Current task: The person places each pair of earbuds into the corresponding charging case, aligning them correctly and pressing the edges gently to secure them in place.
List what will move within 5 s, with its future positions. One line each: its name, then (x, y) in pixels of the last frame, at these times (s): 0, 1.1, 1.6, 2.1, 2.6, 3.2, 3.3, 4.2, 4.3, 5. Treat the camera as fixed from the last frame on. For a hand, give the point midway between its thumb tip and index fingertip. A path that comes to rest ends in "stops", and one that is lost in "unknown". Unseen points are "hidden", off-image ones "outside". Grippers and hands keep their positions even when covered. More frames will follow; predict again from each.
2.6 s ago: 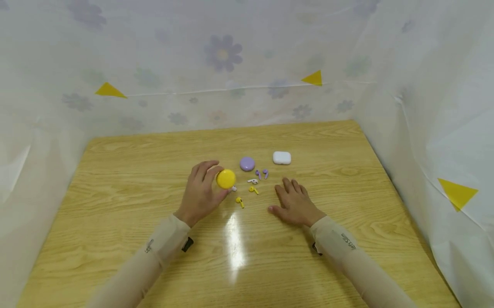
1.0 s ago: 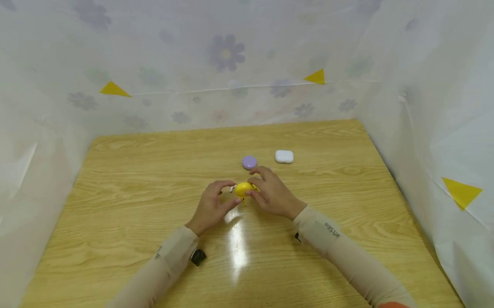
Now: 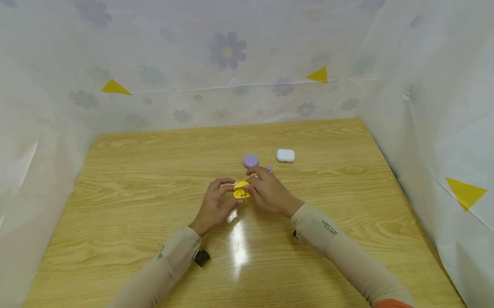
round yellow charging case: (242, 191) (232, 180) stops
left hand: (243, 197) (232, 187) stops
right hand: (250, 189) (244, 197) (243, 202) (244, 203) (243, 204) (245, 203) (246, 203) (245, 203) (243, 202) (249, 200)

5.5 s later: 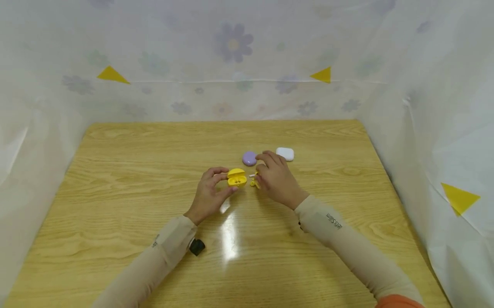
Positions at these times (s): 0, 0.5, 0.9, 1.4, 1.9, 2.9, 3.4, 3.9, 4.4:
yellow earbud: (255, 174) (245, 173) hidden hidden hidden hidden hidden hidden hidden
right hand: (259, 174) (248, 172) (244, 176) (241, 180) (241, 182) (254, 154) (258, 170) (256, 183) (256, 186)

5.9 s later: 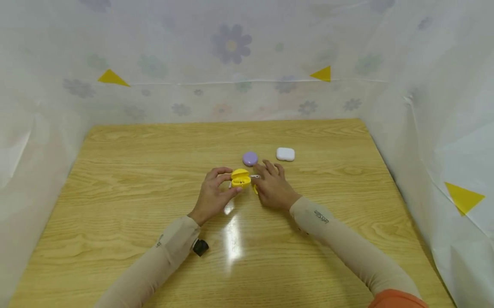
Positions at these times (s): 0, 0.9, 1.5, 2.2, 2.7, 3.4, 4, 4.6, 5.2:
yellow earbud: (255, 189) (256, 184) (259, 169) (253, 172) (250, 176) hidden hidden hidden hidden
right hand: (258, 185) (260, 182) (263, 168) (255, 173) (252, 176) (250, 177) (250, 179) (250, 172) (249, 177)

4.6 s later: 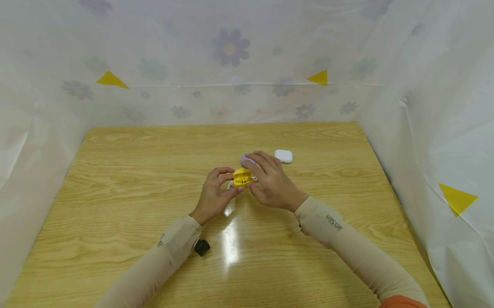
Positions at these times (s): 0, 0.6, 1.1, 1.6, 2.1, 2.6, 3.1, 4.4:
round yellow charging case: (242, 177) (243, 178) (242, 178) (242, 179) (241, 180) (237, 172) (221, 157) (210, 155)
left hand: (243, 186) (243, 186) (244, 185) (244, 184) (243, 183) (237, 175) (221, 159) (208, 155)
right hand: (248, 174) (247, 178) (246, 178) (246, 180) (247, 180) (250, 177) (257, 181) (262, 190)

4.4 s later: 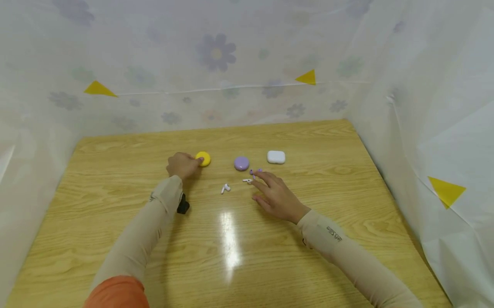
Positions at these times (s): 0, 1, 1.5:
left hand: (201, 159) (197, 161) (214, 182)
right hand: (255, 191) (259, 184) (271, 158)

